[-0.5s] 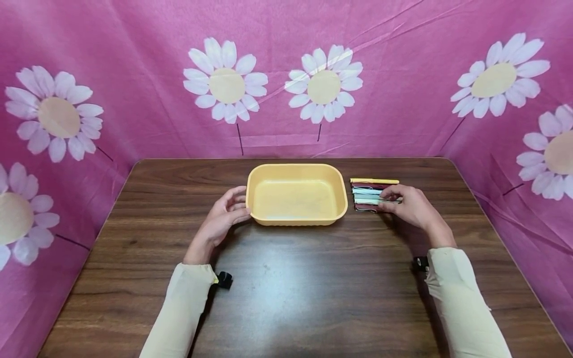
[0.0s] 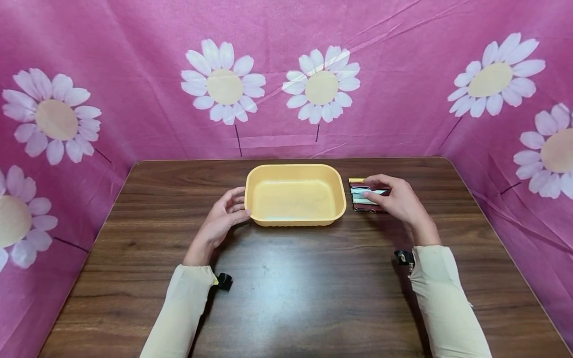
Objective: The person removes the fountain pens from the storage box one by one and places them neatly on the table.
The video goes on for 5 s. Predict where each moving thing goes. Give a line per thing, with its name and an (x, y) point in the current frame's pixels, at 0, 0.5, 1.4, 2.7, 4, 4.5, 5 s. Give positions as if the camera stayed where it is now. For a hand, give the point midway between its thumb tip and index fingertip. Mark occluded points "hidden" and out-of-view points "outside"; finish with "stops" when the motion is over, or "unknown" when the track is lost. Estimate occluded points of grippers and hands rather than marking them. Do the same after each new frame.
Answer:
pale blue fountain pen: hidden hidden hidden (281, 211) (284, 194) (295, 191) (309, 188)
right hand: (371, 189) (345, 184) (291, 199) (284, 216) (287, 195) (297, 193) (312, 190)

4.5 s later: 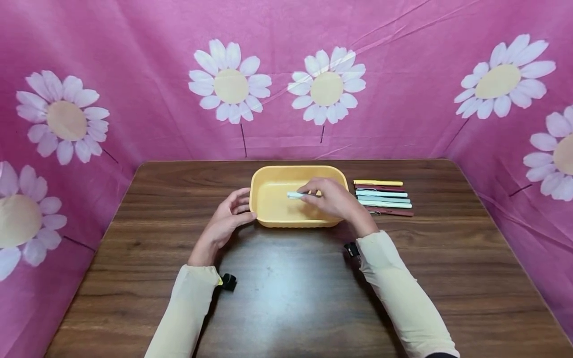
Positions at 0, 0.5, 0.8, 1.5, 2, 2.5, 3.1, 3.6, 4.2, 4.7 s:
pale blue fountain pen: (302, 196) (317, 193) (327, 192) (347, 196) (358, 196) (373, 199) (372, 209) stops
right hand: (304, 197) (319, 194) (330, 194) (348, 197) (360, 198) (377, 199) (377, 211) stops

